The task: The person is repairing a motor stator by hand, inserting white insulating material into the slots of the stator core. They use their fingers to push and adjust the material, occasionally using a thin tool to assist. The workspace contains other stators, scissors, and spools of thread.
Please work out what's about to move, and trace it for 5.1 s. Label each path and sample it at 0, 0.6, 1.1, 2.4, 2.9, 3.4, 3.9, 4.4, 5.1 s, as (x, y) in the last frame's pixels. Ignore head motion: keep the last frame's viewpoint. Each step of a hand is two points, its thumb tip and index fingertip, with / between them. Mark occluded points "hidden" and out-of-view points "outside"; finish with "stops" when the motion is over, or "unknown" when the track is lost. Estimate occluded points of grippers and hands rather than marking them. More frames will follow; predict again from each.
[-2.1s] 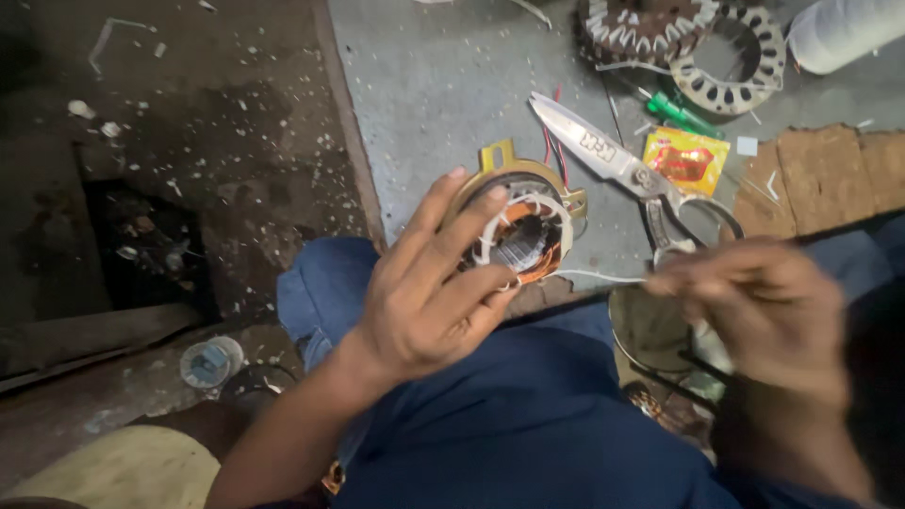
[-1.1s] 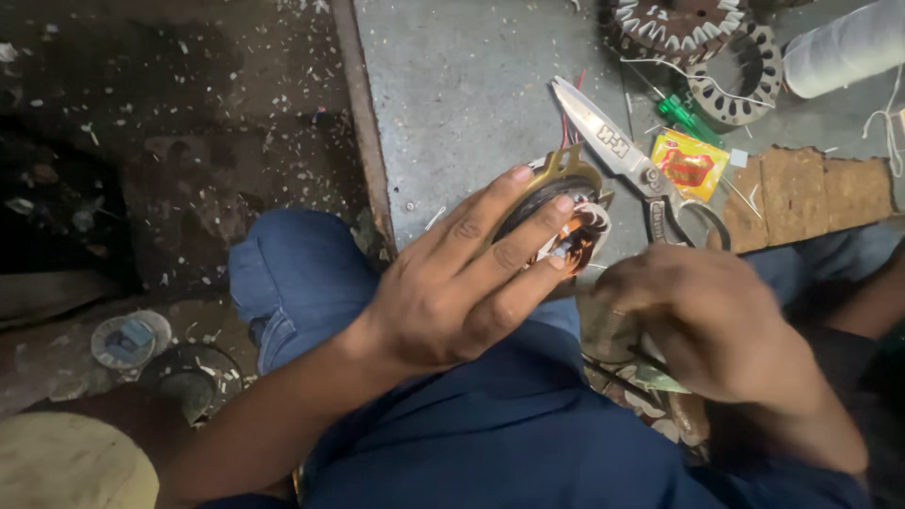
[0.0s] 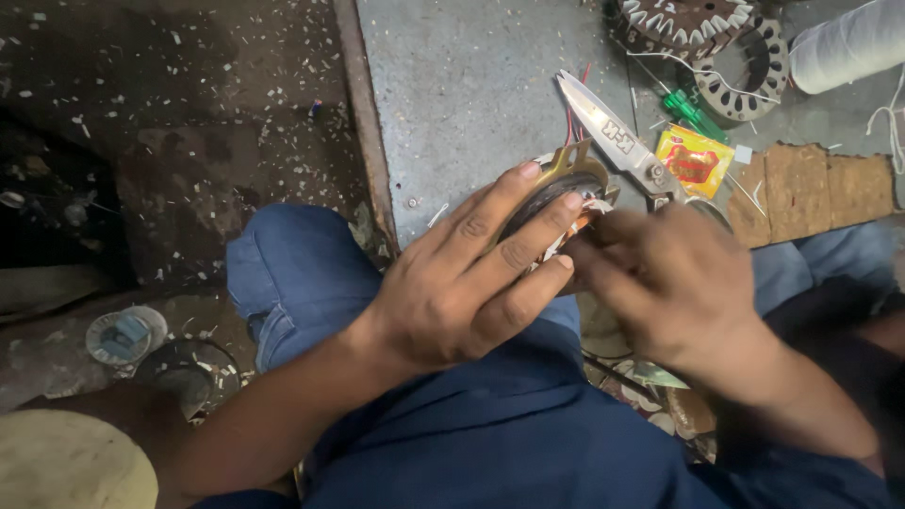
copper-wound stator with yellow mounting bracket: (559, 216) (511, 173) (511, 172) (507, 167) (506, 167) (513, 174) (512, 175) (517, 178) (509, 178)
white binding thread: hidden (553, 234) (535, 261) (548, 276) (544, 262) (539, 266) (572, 253) (575, 239) (573, 242)
left hand: (545, 268)/(555, 253) (507, 226)/(502, 182) (508, 228)/(530, 206) (510, 230)/(523, 200) (509, 237)/(529, 222) (509, 239)/(533, 212) (514, 241)/(534, 215) (535, 235)/(545, 208) (533, 230)/(534, 201)
right hand: (604, 268)/(567, 243) (591, 243)/(571, 223) (545, 264)/(560, 242) (527, 234)/(534, 185) (565, 236)/(547, 190) (531, 279)/(556, 243) (675, 300)/(640, 314) (677, 294)/(649, 306) (669, 303)/(633, 313)

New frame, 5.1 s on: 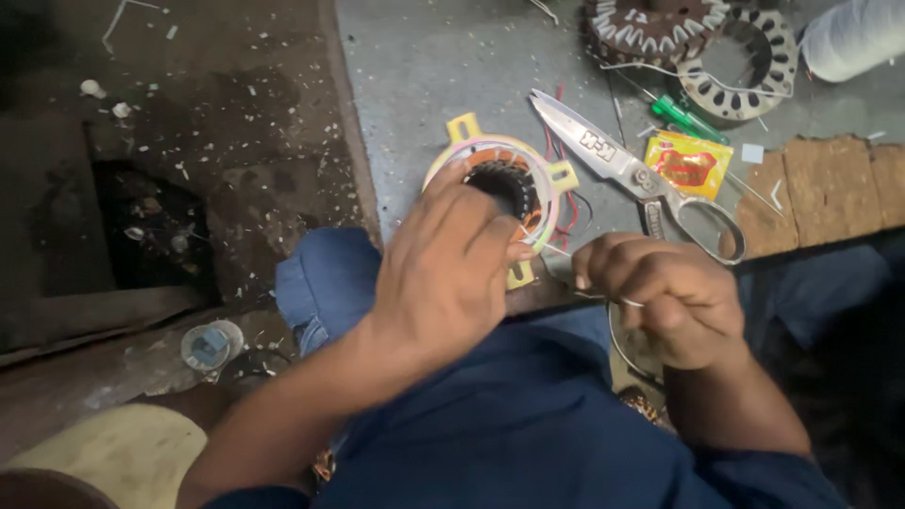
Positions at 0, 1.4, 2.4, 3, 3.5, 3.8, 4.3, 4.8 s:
copper-wound stator with yellow mounting bracket: (493, 195) (531, 229) (516, 192) (489, 189) (480, 188) (480, 189) (481, 193) (487, 196)
white binding thread: (563, 253) (639, 246) (584, 267) (570, 273) (513, 265) (563, 301) (547, 264) (567, 244)
left hand: (522, 243)/(517, 216) (540, 305)/(526, 288) (535, 244)/(500, 218) (510, 247)/(515, 226) (496, 249)/(508, 226) (499, 248)/(509, 228) (493, 263)/(509, 232) (498, 270)/(519, 238)
right hand: (653, 313)/(633, 325) (627, 282)/(609, 262) (636, 296)/(597, 258) (641, 416)/(655, 389) (501, 294)/(526, 276) (612, 352)/(600, 346) (536, 283)/(542, 262) (679, 308)/(651, 314)

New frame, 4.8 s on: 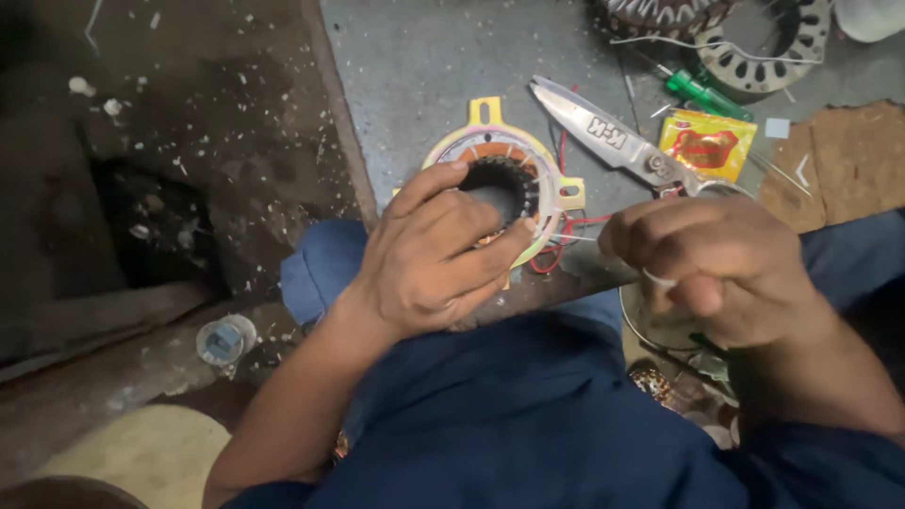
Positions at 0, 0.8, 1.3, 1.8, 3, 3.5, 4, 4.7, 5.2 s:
copper-wound stator with yellow mounting bracket: (492, 188) (474, 174) (471, 172) (472, 172) (546, 209) (551, 203) (508, 170) (486, 175) (475, 179)
white binding thread: (580, 238) (561, 262) (559, 230) (563, 228) (606, 255) (581, 262) (567, 272) (594, 278) (512, 305)
left hand: (507, 265)/(528, 231) (485, 227)/(478, 206) (477, 226)/(469, 205) (476, 233)/(467, 209) (532, 256)/(525, 259) (541, 256)/(529, 261) (523, 226)/(497, 203) (497, 235)/(504, 214) (486, 243)/(493, 214)
right hand: (703, 307)/(670, 307) (713, 313)/(656, 320) (606, 210)/(603, 196) (596, 190)/(602, 194) (599, 226)/(592, 221) (599, 227)/(578, 228) (595, 278)/(601, 252) (715, 385)/(694, 378) (510, 269)/(546, 249)

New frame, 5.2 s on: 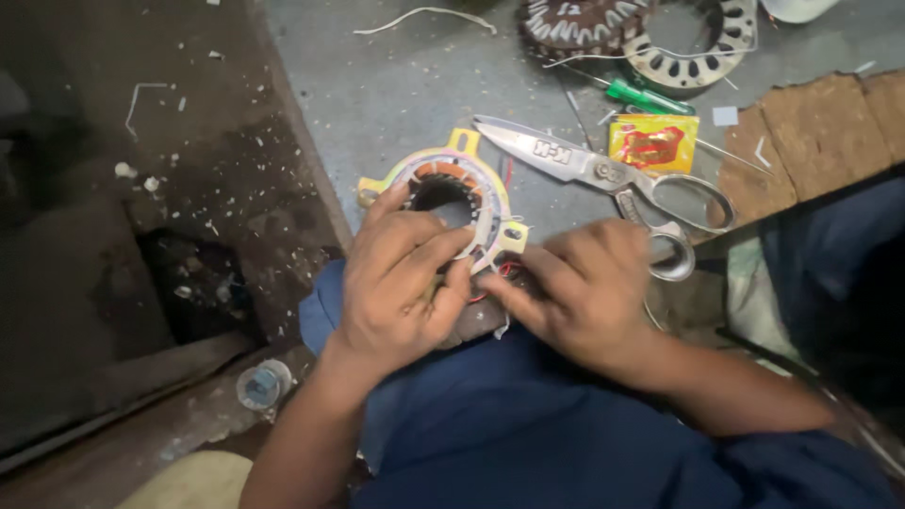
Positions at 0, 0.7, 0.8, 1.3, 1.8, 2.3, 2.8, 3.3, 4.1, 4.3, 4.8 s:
copper-wound stator with yellow mounting bracket: (444, 205) (441, 213) (445, 210) (450, 206) (460, 211) (463, 207) (465, 208) (459, 207) (459, 213) (456, 211) (448, 220)
white binding thread: (501, 318) (531, 292) (552, 265) (553, 251) (539, 272) (543, 269) (515, 269) (523, 252) (506, 259) stops
left hand: (465, 262)/(465, 235) (476, 256)/(463, 241) (479, 259)/(465, 242) (488, 264)/(476, 231) (461, 264)/(450, 244) (471, 259)/(460, 241) (471, 260)/(458, 239) (456, 263)/(447, 239) (483, 289)/(478, 279) (498, 298)/(490, 292) (522, 317)/(485, 298)
right hand: (499, 284)/(526, 260) (619, 357)/(623, 357) (655, 284)/(645, 303) (665, 250)/(650, 291) (644, 259)/(635, 255) (591, 245)/(586, 231) (560, 266)/(545, 253) (590, 208)/(547, 205) (536, 211)/(537, 212) (535, 210)/(537, 214) (525, 228)/(522, 221)

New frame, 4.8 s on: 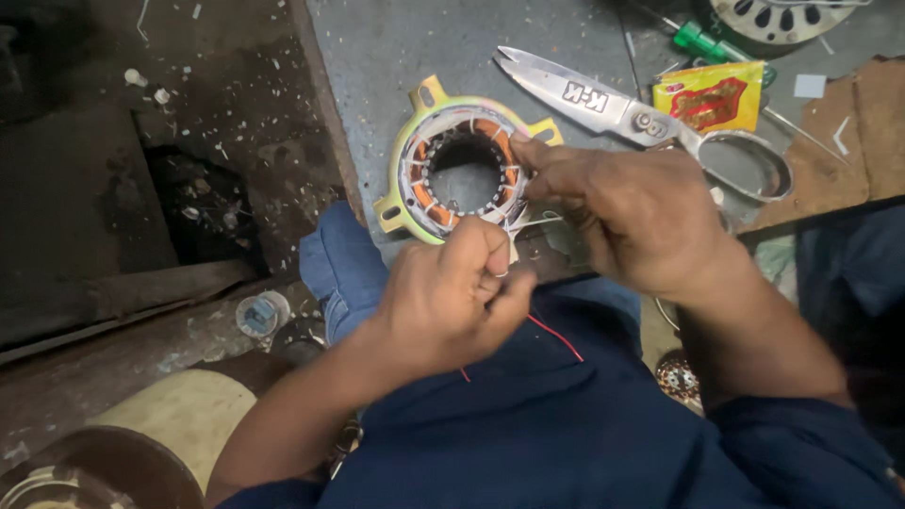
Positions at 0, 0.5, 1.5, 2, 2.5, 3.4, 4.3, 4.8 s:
copper-wound stator with yellow mounting bracket: (464, 170) (470, 167) (495, 169) (482, 177) (471, 164) (481, 161) stops
white binding thread: (520, 225) (514, 234) (529, 233) (519, 242) (515, 223) (556, 175) (543, 217) (554, 205)
left hand: (529, 286)/(493, 261) (525, 265)/(483, 276) (527, 273)/(493, 277) (532, 277)/(503, 278) (470, 232)/(470, 213) (502, 223)/(491, 206) (494, 224)/(486, 207) (509, 220)/(490, 205)
right hand: (548, 190)/(546, 182) (575, 194)/(551, 177) (575, 191)/(546, 179) (552, 225)/(529, 201) (560, 215)/(527, 196) (557, 226)/(577, 206) (551, 261)/(572, 230) (650, 212)/(629, 243)

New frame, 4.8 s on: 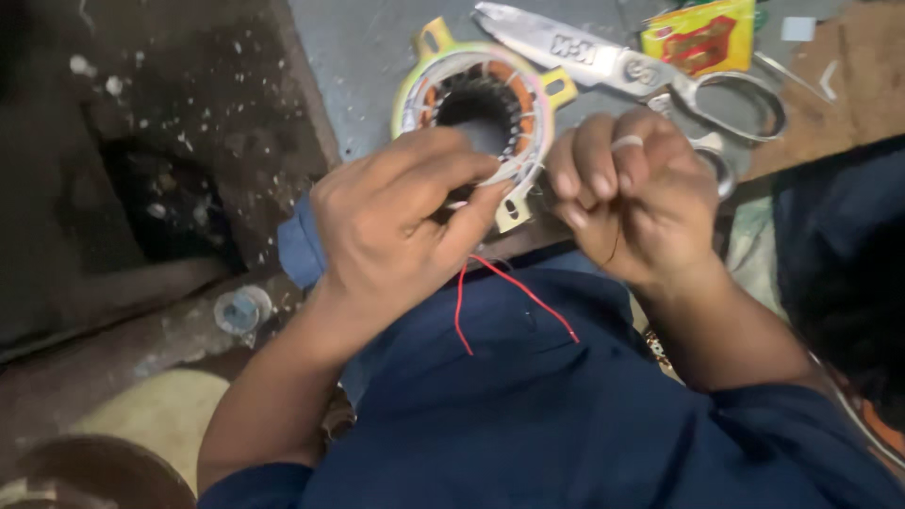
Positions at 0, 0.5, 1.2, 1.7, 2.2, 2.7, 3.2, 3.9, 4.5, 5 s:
copper-wound stator with yellow mounting bracket: (474, 116) (490, 119) (490, 119) (490, 119) (490, 119) (492, 121) (490, 116) (490, 116) (490, 116) (502, 128)
white binding thread: (543, 168) (563, 233) (499, 205) (520, 201) (531, 204) (502, 190) (511, 176) (517, 193) (519, 199) (579, 149)
left hand: (499, 184)/(479, 168) (498, 206)/(451, 172) (483, 220)/(473, 216) (509, 242)/(503, 215) (511, 227)/(503, 187) (471, 201)/(468, 194) (490, 241)/(489, 228) (499, 189)/(502, 164) (513, 191)/(511, 166) (411, 193)/(413, 160)
right hand: (643, 167)/(621, 202) (601, 256)/(594, 270) (572, 238)/(537, 190) (541, 228)/(534, 204) (529, 193)/(556, 194) (586, 216)/(586, 204) (531, 201)/(522, 182) (523, 189)/(548, 189) (525, 197)/(546, 196) (594, 168)/(605, 159)

